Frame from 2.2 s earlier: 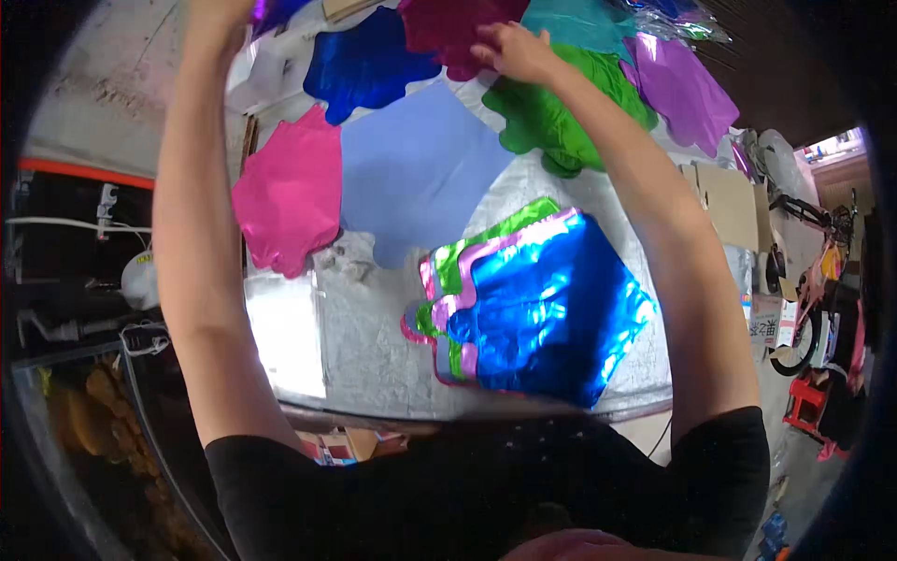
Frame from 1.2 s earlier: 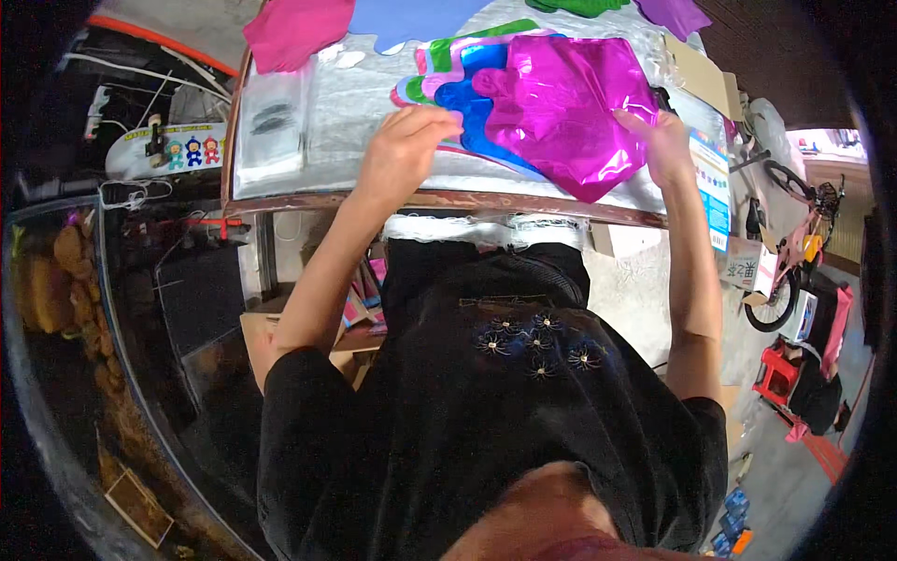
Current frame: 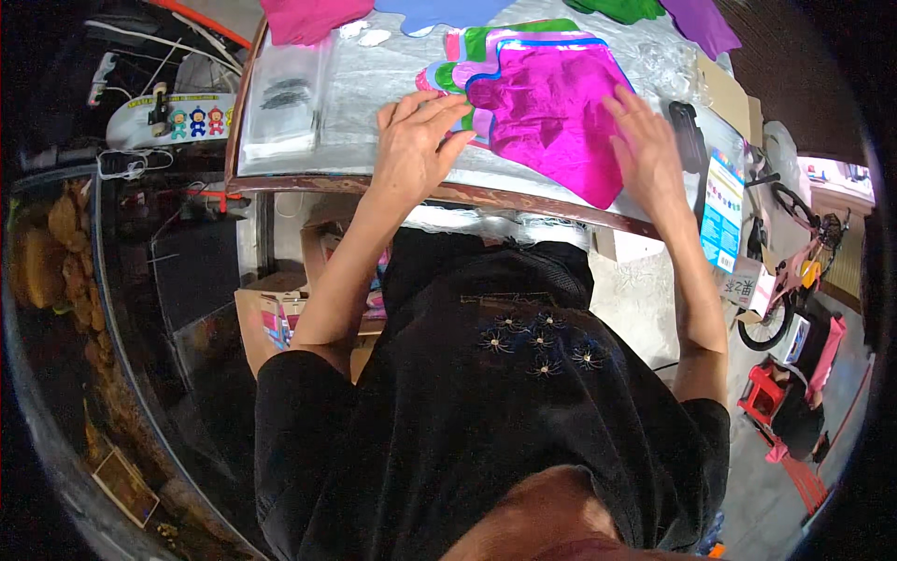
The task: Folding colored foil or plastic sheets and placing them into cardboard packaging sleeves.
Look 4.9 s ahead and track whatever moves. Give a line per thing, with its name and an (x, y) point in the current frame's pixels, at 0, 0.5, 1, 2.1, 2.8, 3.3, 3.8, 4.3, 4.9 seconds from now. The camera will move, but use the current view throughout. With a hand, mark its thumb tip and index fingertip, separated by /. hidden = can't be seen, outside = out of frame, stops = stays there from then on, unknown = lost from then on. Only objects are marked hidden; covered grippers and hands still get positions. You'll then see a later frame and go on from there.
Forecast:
magenta foil sheet: (558, 115) (554, 119) (548, 145) stops
teal foil sheet: outside outside outside outside outside outside hidden (667, 7) (590, 110)
left hand: (470, 138)/(466, 108) (467, 126)/(469, 102) outside outside outside outside unknown
right hand: (621, 133)/(618, 99) (630, 144)/(629, 110) (643, 42)/(635, 12) (627, 22)/(622, 3) outside outside outside (716, 24)/(676, 22) (643, 144)/(646, 153)

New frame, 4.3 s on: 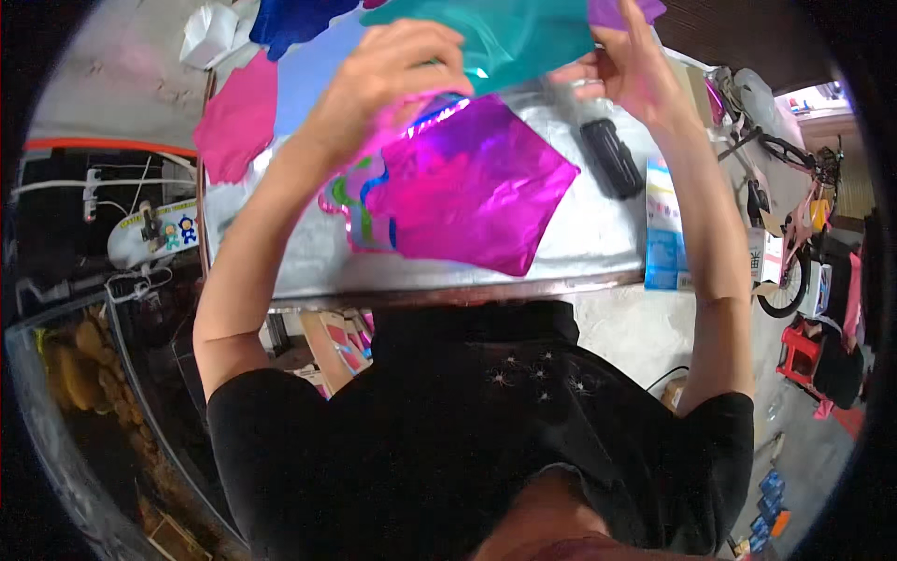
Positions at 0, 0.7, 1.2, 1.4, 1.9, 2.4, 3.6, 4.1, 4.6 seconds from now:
magenta foil sheet: (474, 185) (474, 185) (474, 185) (474, 185) (474, 185) (474, 185) (460, 218) (454, 223) (447, 216)
teal foil sheet: (505, 35) (500, 162) (501, 160) (503, 158) (504, 168) (488, 171) (438, 170) (428, 172) (420, 166)
stack of multicolored foil sheets: (442, 187) (442, 187) (442, 187) (442, 187) (442, 187) (422, 181) (441, 169) (437, 169) (427, 163)
left hand: (446, 93)/(457, 82) (293, 222)/(289, 206) outside/(297, 543) (303, 542)/(316, 531) (248, 324)/(260, 293) (312, 186)/(333, 166) (341, 208)/(339, 153) (349, 207)/(340, 148) (341, 202)/(340, 152)
right hand: (597, 9)/(552, 31) (566, 181)/(573, 189) (565, 185)/(571, 192) (568, 182)/(572, 188) (582, 195)/(581, 195) (574, 198)/(544, 171) (547, 172)/(533, 115) (544, 173)/(536, 113) (536, 158)/(526, 103)

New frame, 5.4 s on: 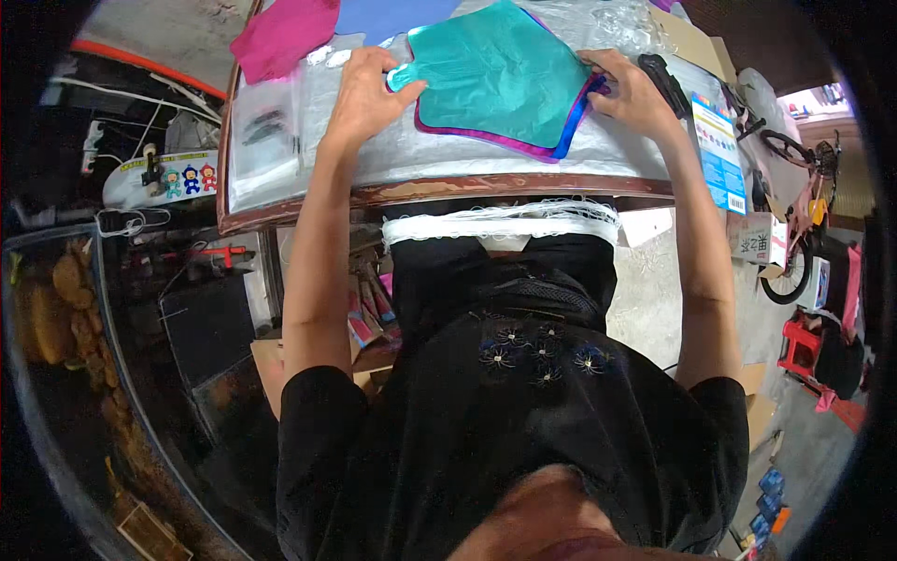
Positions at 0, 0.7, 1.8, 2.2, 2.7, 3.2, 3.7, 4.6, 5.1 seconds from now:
left hand: (418, 86)/(391, 63) (409, 95)/(414, 55) (408, 95)/(408, 49) (408, 95)/(410, 50) (414, 92)/(415, 49) (435, 142)/(419, 100) (439, 136)/(421, 100) (403, 96)/(410, 66) (405, 92)/(413, 63)
right hand: (597, 95)/(582, 53) (591, 91)/(570, 40) (588, 86)/(574, 46) (595, 75)/(581, 46) (591, 56)/(568, 41) (590, 45)/(575, 42) (586, 59)/(573, 32) (591, 83)/(582, 55) (589, 64)/(579, 53)

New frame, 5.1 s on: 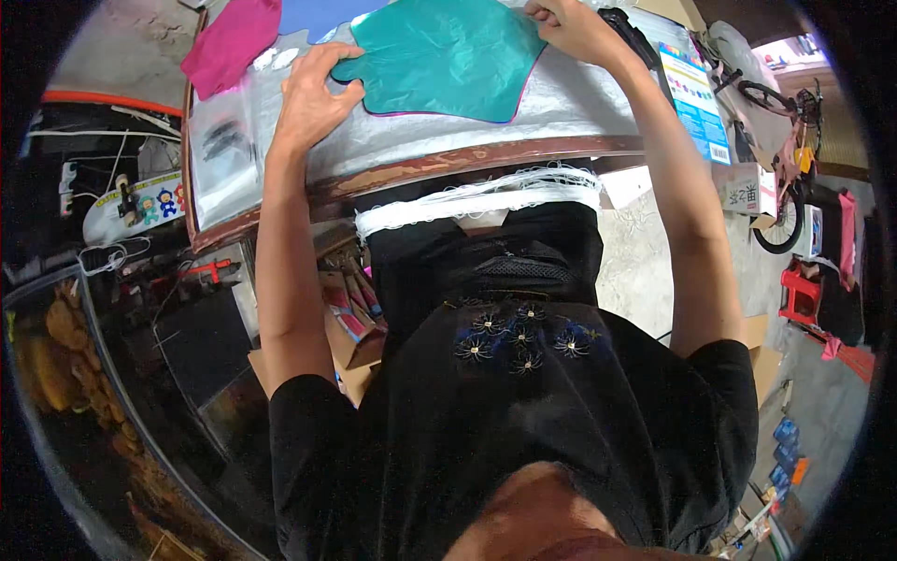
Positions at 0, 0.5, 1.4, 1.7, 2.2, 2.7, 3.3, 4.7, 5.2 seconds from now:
teal foil sheet: (442, 59) (446, 61) (444, 61) (444, 62) (452, 62) (436, 36) (422, 20) (442, 28) (453, 27)
stack of multicolored foil sheets: (442, 60) (446, 64) (444, 64) (444, 65) (452, 65) (439, 45) (436, 41) (443, 45) (453, 46)
left hand: (354, 83)/(358, 52) (356, 85)/(363, 54) (356, 84)/(360, 55) (356, 98)/(365, 67) (395, 105)/(392, 90) (388, 92)/(379, 75) (387, 73)/(371, 81) (384, 69)/(363, 74) (379, 74)/(357, 82)
right hand: (545, 26)/(533, 17) (545, 55)/(543, 33) (546, 76)/(516, 65) (550, 77)/(518, 64) (553, 75)/(520, 63) (532, 71)/(528, 57) (526, 59)/(531, 56) (515, 55)/(534, 46) (472, 123)/(456, 68)

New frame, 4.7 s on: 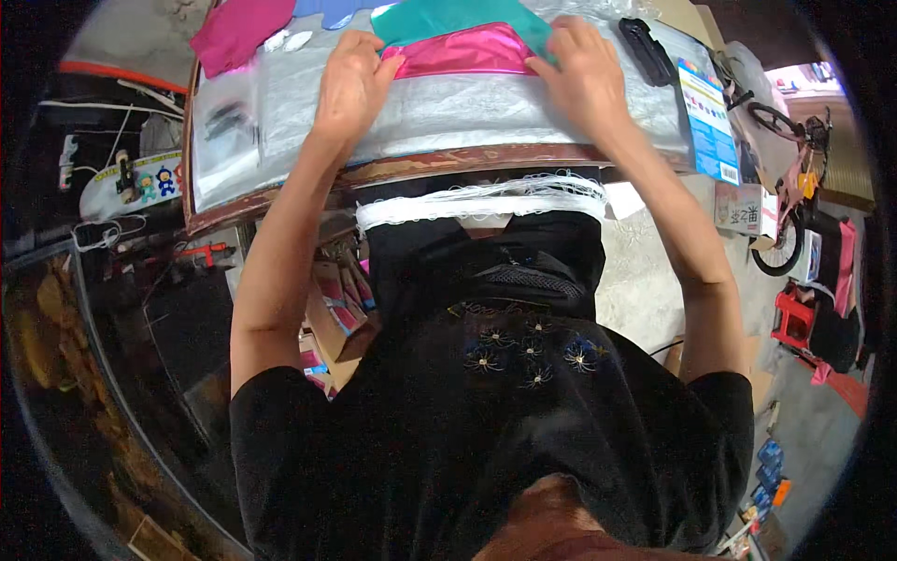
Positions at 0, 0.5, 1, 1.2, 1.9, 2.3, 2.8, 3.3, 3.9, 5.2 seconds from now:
teal foil sheet: (462, 21) (475, 21) (466, 13) (462, 12) (453, 16) (454, 16) (421, 19) hidden hidden hidden
stack of multicolored foil sheets: (462, 39) (473, 40) (462, 38) (466, 34) (471, 36) (469, 36) (465, 41) (472, 49) (491, 45) (485, 57)
left hand: (399, 58)/(377, 62) (394, 63)/(370, 69) (371, 56)/(369, 45) (459, 70)/(457, 58) (466, 70)/(462, 57) (464, 70)/(464, 55) (454, 69)/(454, 51) (440, 50)/(440, 27) (469, 35)/(479, 12) (465, 42)/(467, 25)
right hand: (535, 56)/(555, 48) (486, 120)/(474, 63) (508, 122)/(492, 64) (509, 121)/(493, 62) (478, 4)/outside outside (503, 28)/(494, 15) (501, 74)/(490, 62) (500, 82)/(491, 71) (485, 81)/(488, 75)

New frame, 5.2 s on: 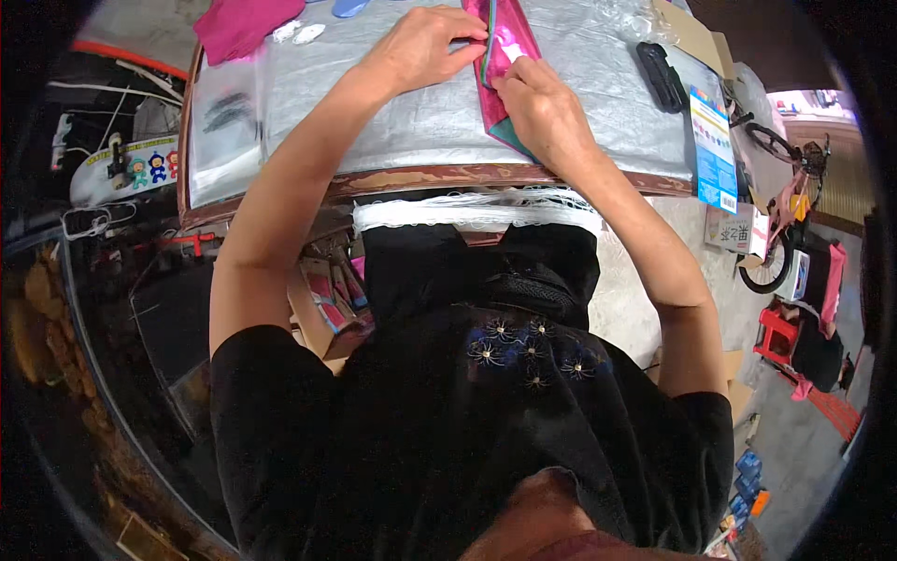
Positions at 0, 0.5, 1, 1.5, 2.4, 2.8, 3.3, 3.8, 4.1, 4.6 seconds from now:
left hand: (485, 50)/(490, 32) (489, 45)/(490, 24) (498, 69)/(507, 59) (513, 98)/(527, 85) (515, 96)/(523, 88) (513, 93)/(517, 76) (517, 95)/(521, 84) (519, 98)/(521, 87) (517, 98)/(520, 85) (473, 84)/(501, 64)
right hand: (503, 92)/(506, 87) (507, 98)/(501, 85) (514, 91)/(511, 82) (538, 76)/(565, 74) (509, 9)/(550, 12) (550, 105)/(584, 82) (515, 9)/(555, 8) (480, 11)/(523, 6) (534, 10)/(538, 3) (556, 63)/(531, 54)

